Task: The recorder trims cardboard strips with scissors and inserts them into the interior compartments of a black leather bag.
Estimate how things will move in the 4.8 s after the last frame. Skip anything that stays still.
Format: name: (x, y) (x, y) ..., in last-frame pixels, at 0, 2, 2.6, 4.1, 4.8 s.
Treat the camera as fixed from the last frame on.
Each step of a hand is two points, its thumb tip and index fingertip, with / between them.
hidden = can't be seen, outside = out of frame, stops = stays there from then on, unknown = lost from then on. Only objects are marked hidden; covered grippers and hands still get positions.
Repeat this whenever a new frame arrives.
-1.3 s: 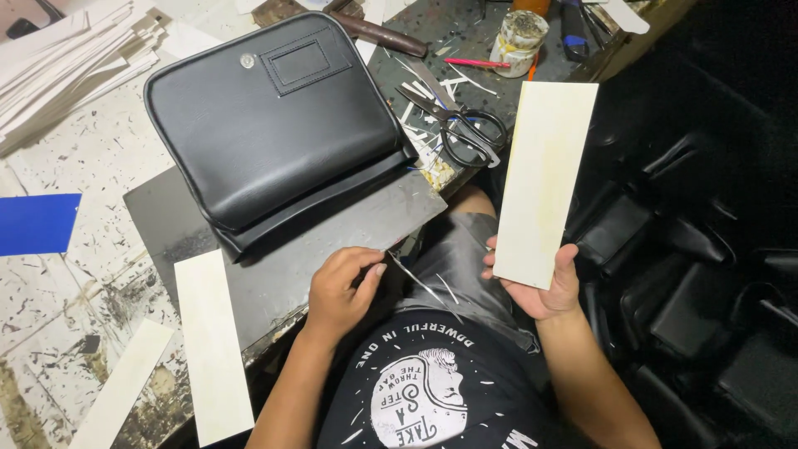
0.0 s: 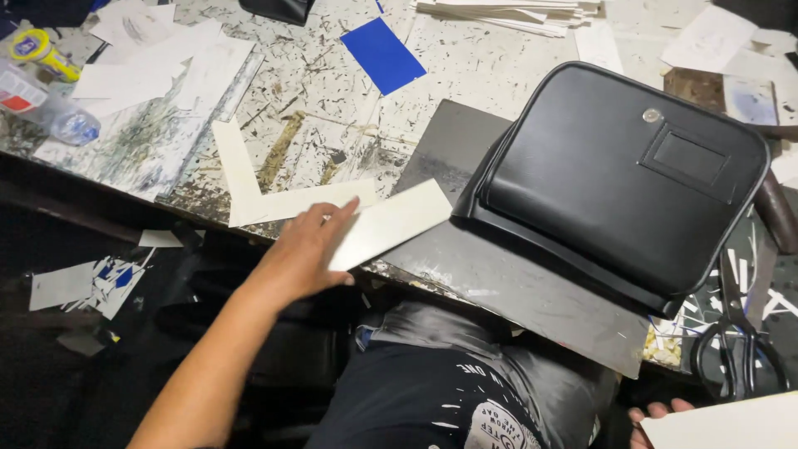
black leather bag: (614, 187) (612, 173) (609, 214) (640, 182) (633, 189)
wide cream cardboard strip: (729, 424) outside outside outside outside
cream cardboard strip: (389, 224) hidden (366, 160) stops
left hand: (348, 280)/(358, 196) (529, 215)/(564, 181) (570, 175)/(596, 134) (573, 216)/(583, 186) (649, 401)/(682, 328)
right hand: (703, 431)/(682, 403) outside/(717, 422) outside/(777, 433) outside/(739, 416) outside/(742, 430)

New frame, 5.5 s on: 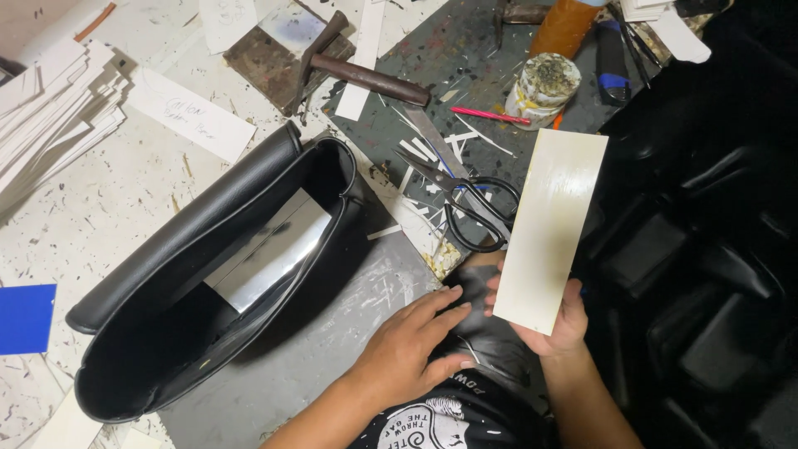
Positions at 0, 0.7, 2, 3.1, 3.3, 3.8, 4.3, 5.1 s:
wide cream cardboard strip: (550, 231) (560, 226) (549, 209) (566, 224) (560, 229) (536, 224) (565, 248) (706, 248)
left hand: (471, 364)/(466, 309) (451, 329)/(430, 274) (450, 338)/(441, 313) (158, 370)/(124, 349) (79, 365)/(28, 351) unknown
right hand: (578, 282)/(513, 256) (580, 285)/(509, 257) (569, 272)/(506, 243) (571, 296)/(500, 256) (564, 304)/(496, 261) (555, 281)/(489, 257) (581, 324)/(510, 262) (664, 311)/(599, 249)

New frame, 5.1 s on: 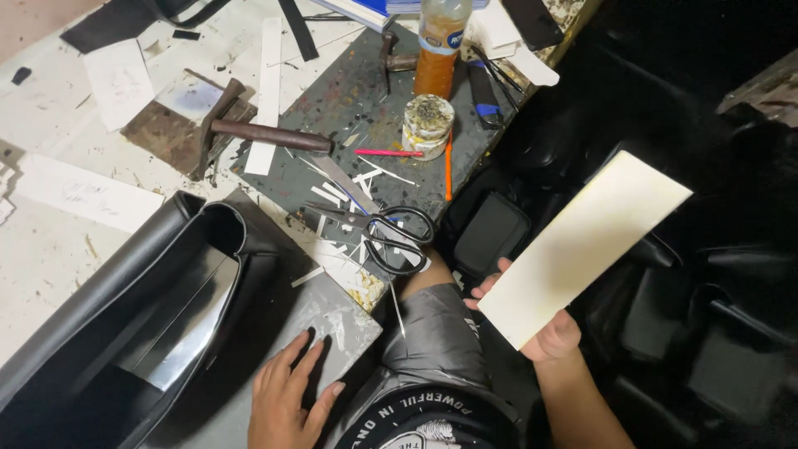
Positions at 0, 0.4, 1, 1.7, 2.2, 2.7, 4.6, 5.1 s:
wide cream cardboard strip: (583, 249) (518, 244) (496, 245) (483, 245) (370, 324) (364, 341) hidden (482, 263)
left hand: (341, 389)/(320, 346) (358, 400)/(347, 357) (329, 427)/(323, 403) (289, 437)/(275, 402) (323, 405)/(269, 330) (292, 401)/(255, 346) (271, 411)/(253, 371) outside/(295, 409)
right hand: (560, 314)/(501, 263) (525, 305)/(458, 278) (497, 338)/(423, 280) (495, 306)/(428, 300) (427, 352)/(375, 367) (424, 363)/(377, 378) unknown

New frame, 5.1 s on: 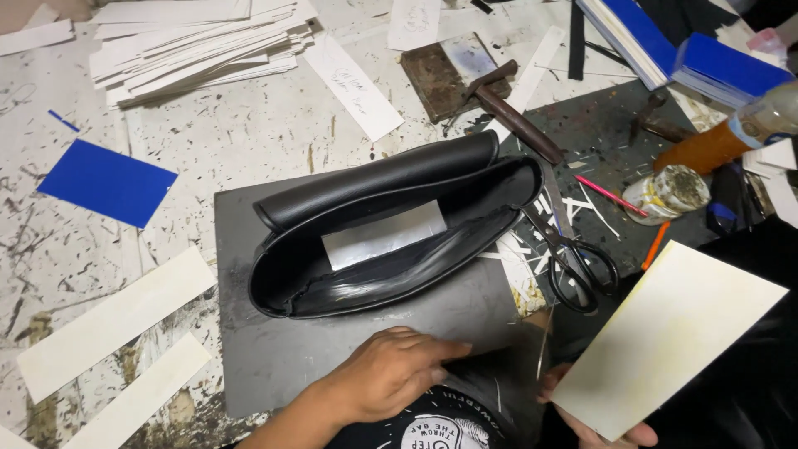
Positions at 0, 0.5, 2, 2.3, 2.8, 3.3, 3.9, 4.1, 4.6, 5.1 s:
black leather bag: (393, 227) (393, 227) (369, 237) (366, 227) (378, 216) (384, 235) (384, 235) (384, 235) (396, 235) (399, 230)
wide cream cardboard strip: (667, 339) (688, 354) (691, 121) (435, 107) (394, 307) (402, 358) (413, 313) (401, 307) (406, 294) (413, 296)
left hand: (442, 377)/(462, 352) (388, 440)/(407, 413) (317, 233)/(311, 173) (304, 207)/(306, 192) (331, 223)/(336, 198) (261, 341)/(281, 323) (316, 413)/(281, 310) (297, 353)/(280, 304) (281, 338)/(281, 339) (291, 338)/(285, 350)
right hand: outside/(573, 388) (641, 436)/(576, 365) (564, 283)/(514, 164) (517, 268)/(479, 172) (498, 331)/(472, 251) (505, 362)/(469, 273) (505, 321)/(481, 278) (502, 312)/(477, 273) (500, 307)/(480, 271) (505, 314)/(481, 276)

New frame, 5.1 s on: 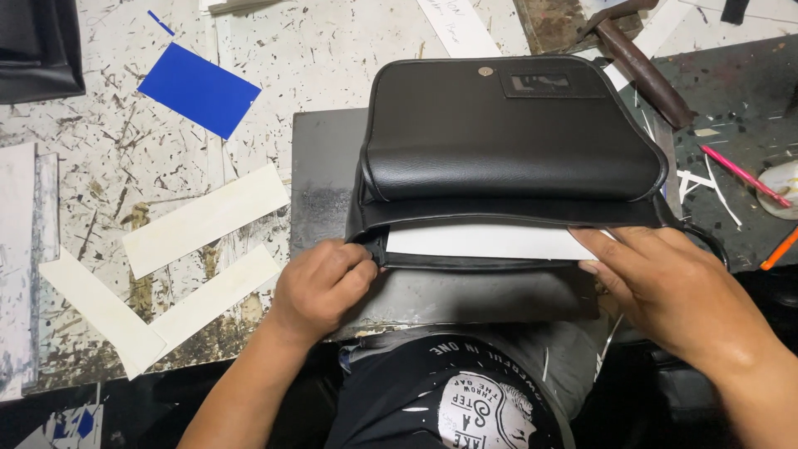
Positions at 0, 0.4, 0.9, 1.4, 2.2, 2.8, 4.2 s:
wide cream cardboard strip: (496, 242) (493, 247) (492, 253) (491, 252) (487, 247) (487, 239) (476, 243)
left hand: (375, 258)/(369, 267) (379, 262)/(371, 266) (379, 262)/(369, 268) (378, 262)/(370, 268) (390, 258)/(376, 238) (374, 239)/(374, 235) (384, 263)/(364, 260)
right hand: (599, 276)/(580, 232) (598, 278)/(578, 236) (600, 289)/(577, 242) (599, 286)/(578, 242) (594, 277)/(574, 234) (602, 265)/(600, 237) (595, 248)/(581, 239)

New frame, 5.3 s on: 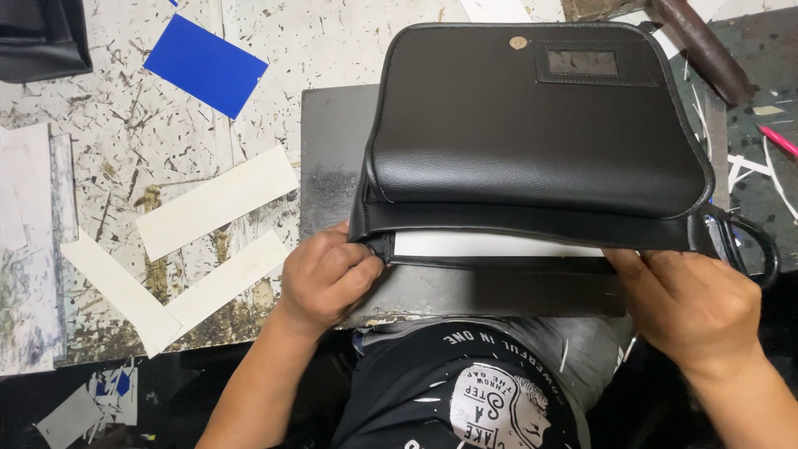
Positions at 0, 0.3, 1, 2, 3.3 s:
black leather bag: (534, 145) (537, 145) (533, 144) (519, 137) (515, 136)
left hand: (382, 251)/(378, 259) (382, 250)/(378, 259) (385, 249)/(394, 249) (382, 245)/(380, 248) (371, 232)/(379, 232)
right hand: (636, 245)/(634, 257) (633, 245)/(640, 269) (629, 240)/(642, 279) (625, 254)/(616, 250) (622, 259)/(615, 244)

